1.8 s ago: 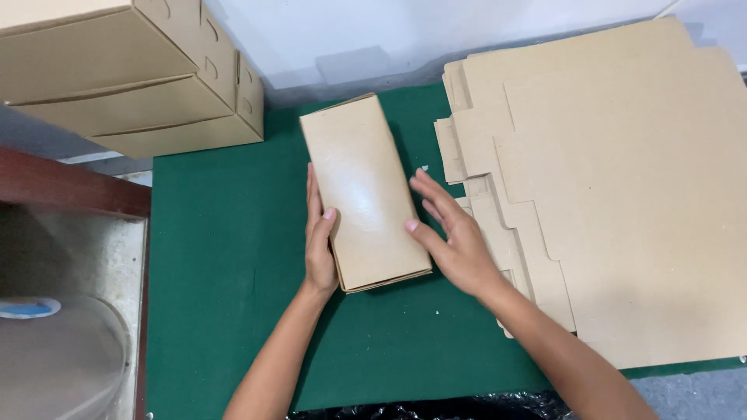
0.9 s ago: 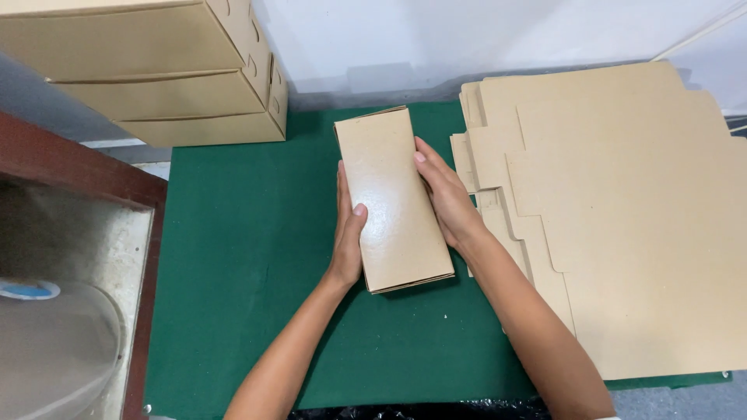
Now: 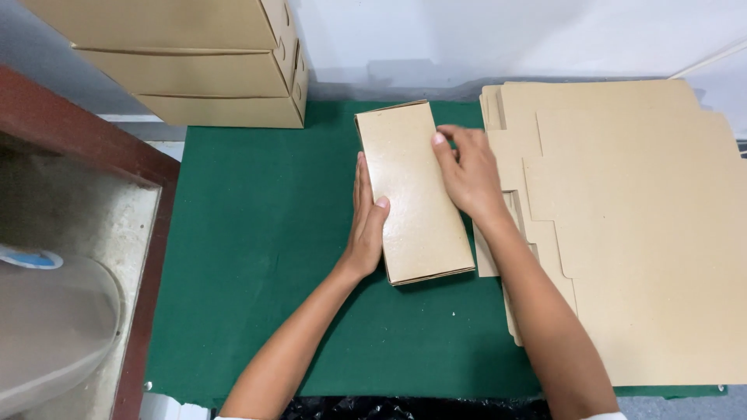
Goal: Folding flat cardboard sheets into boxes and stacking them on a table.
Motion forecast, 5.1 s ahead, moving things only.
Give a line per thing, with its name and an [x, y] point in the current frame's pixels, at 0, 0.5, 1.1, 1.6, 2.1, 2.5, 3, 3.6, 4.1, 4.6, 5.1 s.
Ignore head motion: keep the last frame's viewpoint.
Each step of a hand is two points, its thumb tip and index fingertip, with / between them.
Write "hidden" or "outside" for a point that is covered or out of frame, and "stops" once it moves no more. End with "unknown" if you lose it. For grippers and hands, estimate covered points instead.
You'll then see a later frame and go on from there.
right hand: [436, 136]/[438, 138] [439, 125]/[439, 151] [424, 113]/[438, 147] [440, 180]/[454, 217] [455, 224]/[473, 256] [461, 222]/[469, 257] [459, 194]/[450, 220] [451, 157]/[452, 188] [435, 120]/[442, 149] [432, 109]/[433, 131] [432, 94]/[433, 116]

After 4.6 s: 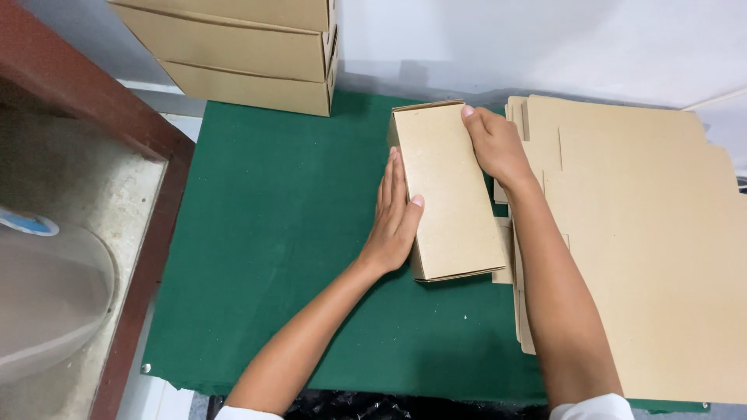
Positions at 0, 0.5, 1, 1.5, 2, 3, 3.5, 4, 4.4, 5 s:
folded brown cardboard box: [446, 190] [447, 191] [447, 192] [447, 193] [446, 191] [456, 188] [460, 214] [454, 216] [446, 211] [444, 215]
left hand: [419, 199]/[400, 156] [419, 201]/[401, 157] [420, 201]/[402, 157] [419, 197]/[400, 156] [420, 198]/[401, 155] [366, 149]/[375, 128] [414, 251]/[376, 158] [404, 242]/[367, 157] [396, 241]/[360, 167] [401, 245]/[360, 174]
right hand: [469, 113]/[464, 135] [469, 98]/[463, 120] [470, 111]/[473, 140] [478, 148]/[479, 174] [480, 135]/[473, 162] [512, 260]/[538, 205] [609, 259]/[552, 195] [569, 281]/[545, 203] [469, 270]/[544, 202] [463, 271]/[545, 207]

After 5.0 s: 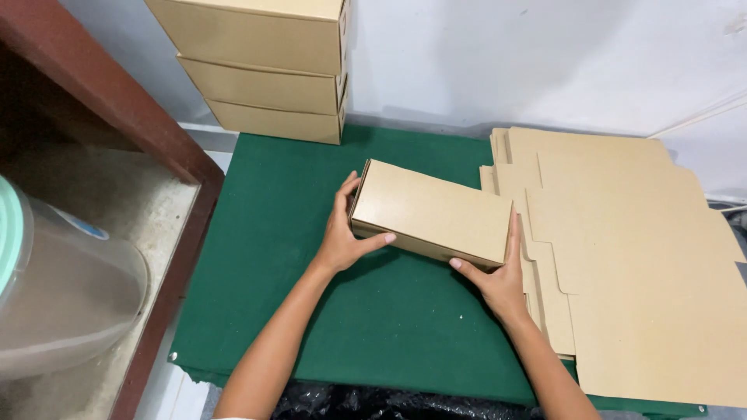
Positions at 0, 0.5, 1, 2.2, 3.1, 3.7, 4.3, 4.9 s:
folded brown cardboard box: [432, 215] [431, 216] [385, 199] [264, 139] [274, 140] stops
flat die-cut cardboard sheet: [636, 262] [636, 262] [636, 262] [636, 262] [636, 262] [613, 263] [541, 265] [531, 261]
left hand: [396, 240]/[362, 182] [395, 240]/[368, 185] [323, 207]/[315, 173] [151, 132]/[187, 115] [454, 244]/[463, 243] [460, 259]/[468, 259] [448, 245]/[452, 231] [453, 259]/[437, 241]
right hand: [448, 261]/[516, 206] [447, 260]/[511, 208] [409, 252]/[466, 191] [307, 185]/[341, 136] [564, 269]/[563, 255] [541, 295]/[572, 279] [485, 298]/[489, 257] [504, 305]/[511, 284]

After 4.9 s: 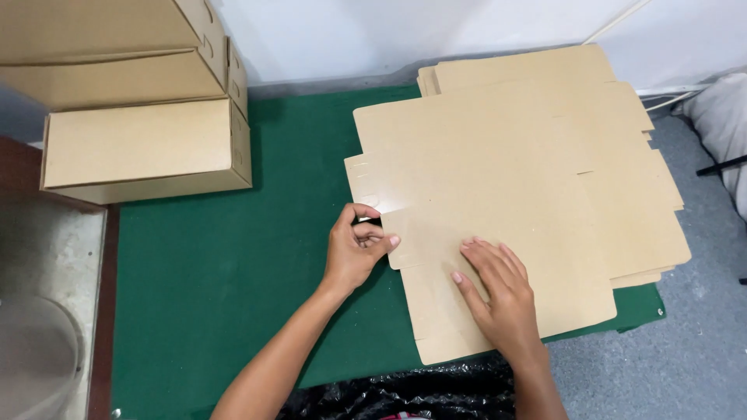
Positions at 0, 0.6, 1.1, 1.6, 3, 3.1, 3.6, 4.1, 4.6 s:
flat die-cut cardboard sheet: [484, 212] [490, 210] [480, 218] [477, 212] [450, 203] [451, 206] [449, 210] [457, 221] [461, 158]
flat die-cut cardboard sheet: hidden hidden hidden hidden [591, 165] [591, 164] [565, 173] stops
left hand: [397, 237]/[377, 221] [398, 234]/[382, 224] [389, 230]/[381, 221] [393, 235]/[376, 228] [361, 220]/[359, 209] [358, 221]/[358, 210] [352, 216]/[350, 203] [363, 232]/[354, 194] [355, 237]/[352, 203]
right hand: [456, 277]/[460, 252] [501, 251]/[528, 217] [605, 237]/[604, 229] [590, 222]/[582, 204] [620, 161]/[630, 144] [635, 160]/[643, 144] [568, 187]/[571, 184] [564, 237]/[577, 213] [565, 192]/[591, 172]

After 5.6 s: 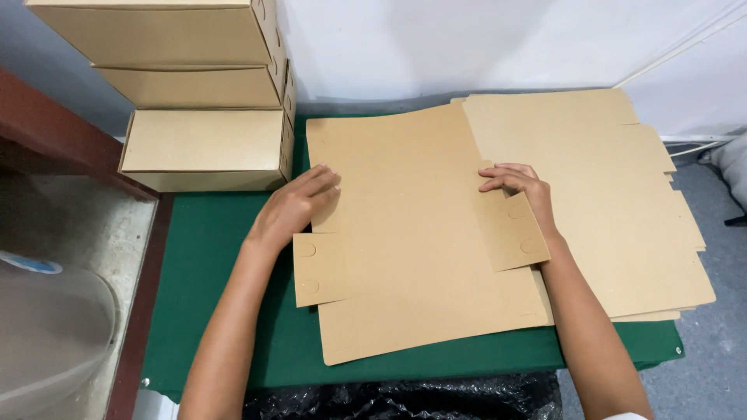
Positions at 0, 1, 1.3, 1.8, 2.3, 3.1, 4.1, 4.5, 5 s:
flat die-cut cardboard sheet: [414, 233] [407, 210] [408, 206] [408, 205] [408, 204] [406, 195] [405, 189] stops
left hand: [310, 200]/[339, 194] [399, 331]/[403, 275] [392, 327]/[398, 271] [376, 287]/[387, 262] [383, 302]/[387, 261] [370, 255]/[366, 258] [422, 258]/[442, 235] [424, 256]/[439, 226] [420, 259]/[427, 233]
right hand: [488, 195]/[482, 190] [479, 315]/[458, 279] [481, 322]/[444, 286] [506, 309]/[443, 285] [474, 318]/[450, 287] [474, 255]/[486, 264] [469, 229]/[471, 206] [439, 282]/[442, 238] [434, 322]/[428, 254]

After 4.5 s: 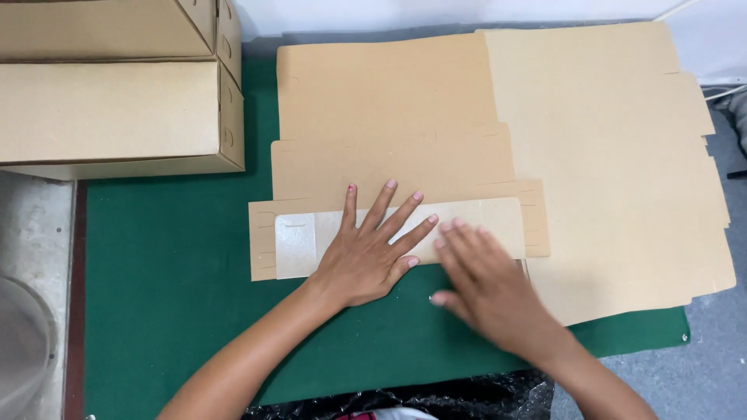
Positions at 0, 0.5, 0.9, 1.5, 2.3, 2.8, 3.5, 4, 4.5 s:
flat die-cut cardboard sheet: [392, 166] [392, 171] [394, 174] [399, 174] [399, 178] [400, 179] [395, 173] stops
left hand: [418, 260]/[437, 221] [413, 262]/[421, 227] [350, 279]/[352, 278] [398, 251]/[377, 258] [396, 250]/[377, 259] [399, 252]/[379, 258] [393, 248]/[373, 258] [389, 260]/[364, 260] [370, 269]/[354, 258]
right hand: [437, 291]/[441, 237] [430, 335]/[422, 254] [434, 265]/[427, 247] [407, 258]/[428, 238] [418, 249]/[429, 243] [422, 249]/[430, 246] [418, 246]/[427, 240] [423, 266]/[426, 248] [447, 260]/[445, 250]

